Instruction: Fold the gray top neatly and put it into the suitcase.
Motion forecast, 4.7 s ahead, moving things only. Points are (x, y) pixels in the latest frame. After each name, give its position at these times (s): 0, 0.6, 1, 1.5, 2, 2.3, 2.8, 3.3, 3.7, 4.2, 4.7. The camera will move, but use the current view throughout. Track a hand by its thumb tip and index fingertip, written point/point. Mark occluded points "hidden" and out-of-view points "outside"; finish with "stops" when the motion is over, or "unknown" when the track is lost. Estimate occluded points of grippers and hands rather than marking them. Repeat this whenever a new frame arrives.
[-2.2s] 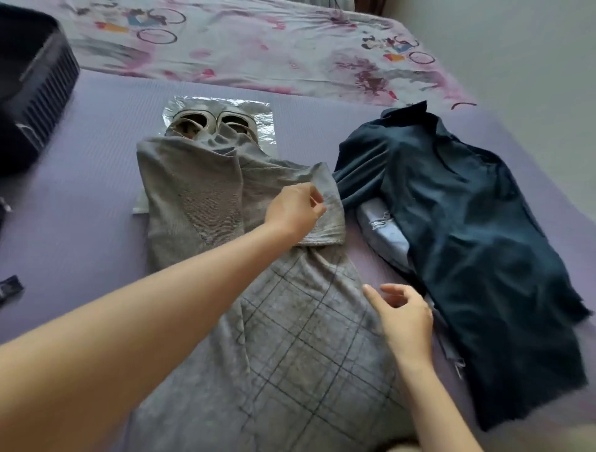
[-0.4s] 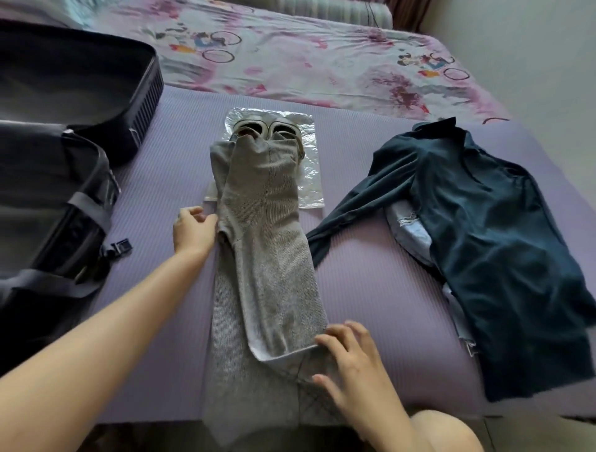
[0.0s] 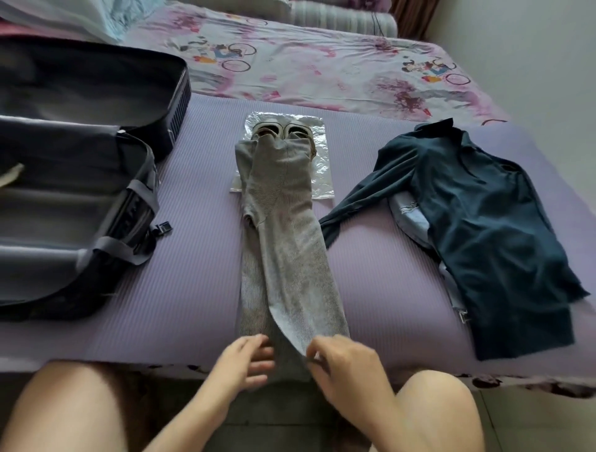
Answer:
gray top: (289, 252) (288, 265) (286, 273) (285, 267) (285, 248) (285, 239) (290, 238) (290, 239) (289, 247) (288, 249) (290, 255)
left hand: (259, 336)/(269, 340) (277, 373)/(279, 370) (257, 366)/(260, 361) (229, 309)/(229, 301) (249, 190)/(242, 185) (274, 161)/(255, 159) (289, 141)/(282, 140) (267, 155)/(256, 137) (288, 186)/(267, 174) (274, 190)/(265, 175) (294, 234)/(291, 210)
right hand: (310, 372)/(314, 366) (353, 375)/(345, 350) (340, 405)/(351, 412) (336, 349)/(332, 350) (312, 217)/(314, 217) (291, 172)/(307, 169) (321, 152)/(320, 153) (308, 176)/(321, 163) (308, 215)/(319, 214) (317, 221)/(324, 224) (334, 242)/(336, 248)

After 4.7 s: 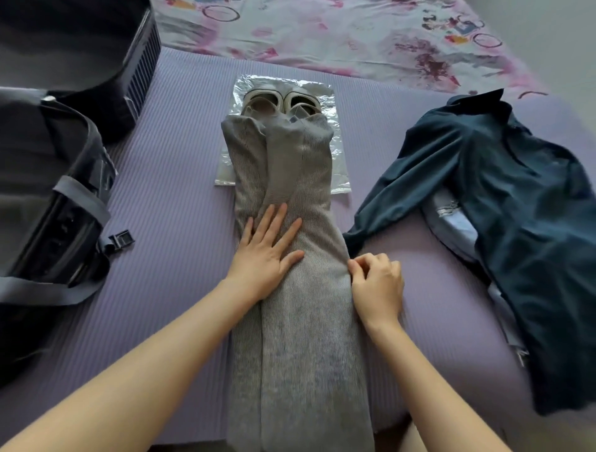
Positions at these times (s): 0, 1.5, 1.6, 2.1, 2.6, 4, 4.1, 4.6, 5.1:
gray top: (296, 275) (295, 330) (293, 336) (288, 268) (286, 259) (264, 263) (268, 238) (276, 233) (264, 291)
left hand: (303, 250)/(298, 214) outside outside (195, 256)/(199, 257) (244, 343)/(229, 322) (202, 287)/(203, 284) (213, 220)/(214, 227) (219, 262)/(211, 248) (218, 330)/(212, 284)
right hand: (353, 256)/(355, 263) outside outside (378, 273)/(374, 270) (347, 332)/(362, 317) (335, 292)/(326, 290) (334, 232)/(330, 243) (324, 278)/(334, 262) (306, 339)/(330, 290)

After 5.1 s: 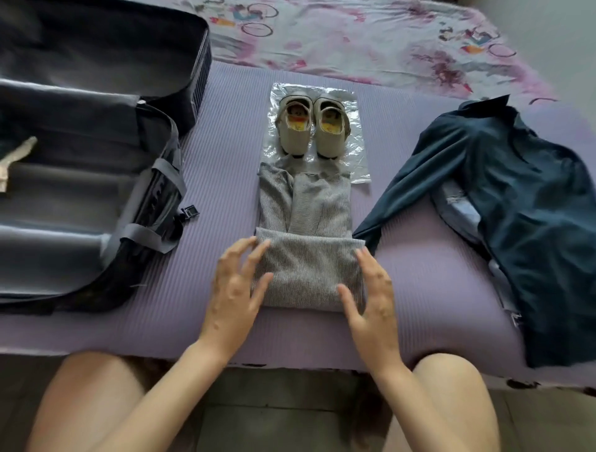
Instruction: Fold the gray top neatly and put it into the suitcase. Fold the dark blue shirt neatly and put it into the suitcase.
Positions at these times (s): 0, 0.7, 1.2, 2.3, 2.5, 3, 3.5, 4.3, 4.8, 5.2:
gray top: (305, 247) (308, 200) (305, 187) (142, 210) outside outside outside outside hidden hidden
dark blue long-sleeved shirt: (535, 210) (535, 210) (535, 210) (535, 210) (535, 210) (535, 210) (535, 210) (535, 210) (520, 221) (532, 226)
left hand: (271, 274)/(266, 240) (277, 208)/(271, 191) (279, 154)/(259, 151) (137, 179)/(134, 146) outside outside outside (70, 155)/(80, 143) (316, 254)/(320, 249) (330, 236)/(334, 253)
right hand: (337, 284)/(356, 249) (354, 216)/(352, 204) (341, 159)/(346, 167) (238, 203)/(244, 176) (87, 174)/(75, 147) outside outside (131, 181)/(141, 161) (341, 273)/(355, 242) (342, 264)/(341, 253)

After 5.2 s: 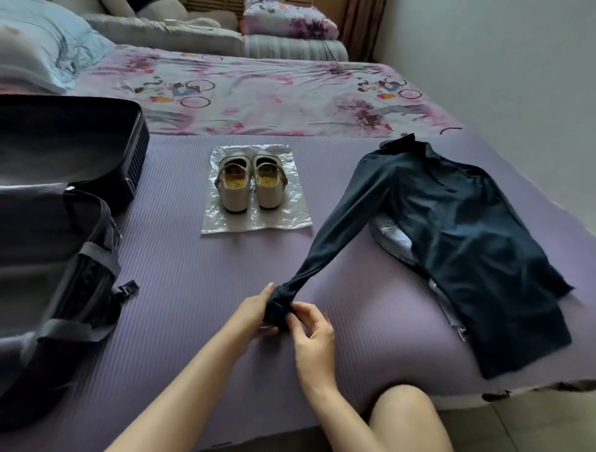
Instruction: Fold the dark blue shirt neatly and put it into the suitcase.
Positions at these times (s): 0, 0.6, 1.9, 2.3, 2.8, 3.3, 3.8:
dark blue long-sleeved shirt: (466, 238) (468, 236) (431, 248) (427, 247) (404, 247) (321, 315) (320, 334)
left hand: (274, 286)/(282, 302) (240, 294)/(242, 289) (271, 270)/(268, 267) (312, 243)/(291, 236) (257, 213)/(259, 216) (161, 253)/(155, 267) (192, 247)/(172, 243)
right hand: (286, 314)/(283, 304) (300, 266)/(320, 252) (314, 306)/(319, 294) (376, 273)/(383, 254) (353, 265)/(351, 265) (193, 347)/(191, 350) (304, 211)/(308, 192)

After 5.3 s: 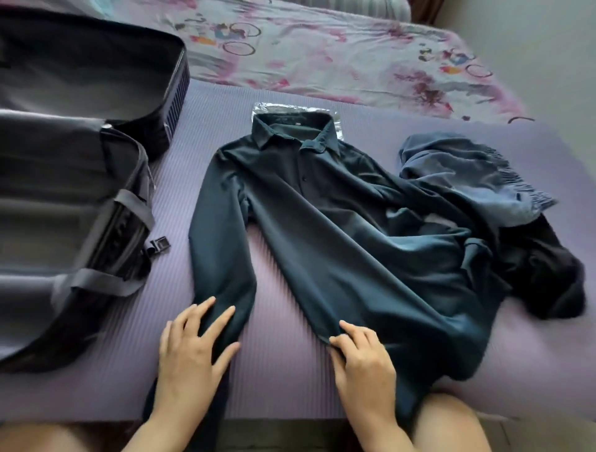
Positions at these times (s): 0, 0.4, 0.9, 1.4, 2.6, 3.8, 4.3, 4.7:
dark blue long-sleeved shirt: (359, 252) (311, 271) (289, 276) (303, 276) (310, 280) (305, 255) (307, 260) (304, 278)
left hand: (238, 345)/(231, 313) (142, 297)/(176, 277) (175, 351)/(180, 328) (204, 397)/(201, 348) (217, 202)/(199, 185) (188, 159)/(182, 149) (195, 180)/(210, 171) (165, 215)/(183, 208)
right hand: (328, 350)/(331, 346) (191, 370)/(200, 377) (358, 345)/(374, 324) (435, 356)/(443, 356) (256, 236)/(265, 213) (224, 227)/(227, 205) (101, 359)/(133, 287) (140, 319)/(139, 314)

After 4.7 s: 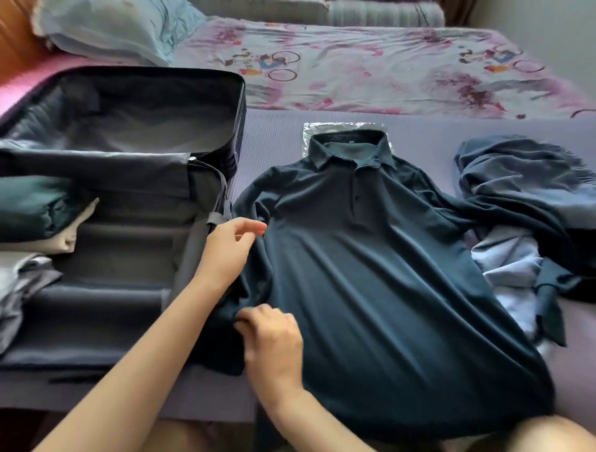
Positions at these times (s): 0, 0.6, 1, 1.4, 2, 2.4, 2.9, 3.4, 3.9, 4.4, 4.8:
dark blue long-sleeved shirt: (377, 289) (367, 294) (365, 289) (365, 288) (369, 276) (365, 269) (358, 264) (362, 258) (353, 268) (365, 272) (366, 269)
left hand: (249, 234)/(265, 226) (286, 250)/(289, 229) (285, 217)/(289, 203) (284, 200)/(277, 202) (280, 176)/(269, 170) (268, 187)/(246, 186) (264, 219)/(261, 216) (264, 214)/(262, 199) (306, 218)/(289, 194) (326, 215)/(314, 196) (407, 258)/(408, 249)
right hand: (237, 329)/(236, 324) (419, 246)/(427, 238) (401, 254)/(404, 240) (409, 263)/(411, 247) (451, 173)/(452, 172) (400, 164)/(402, 154) (254, 187)/(262, 182) (276, 161)/(276, 145) (387, 218)/(393, 198) (461, 222)/(466, 204) (544, 302)/(559, 308)

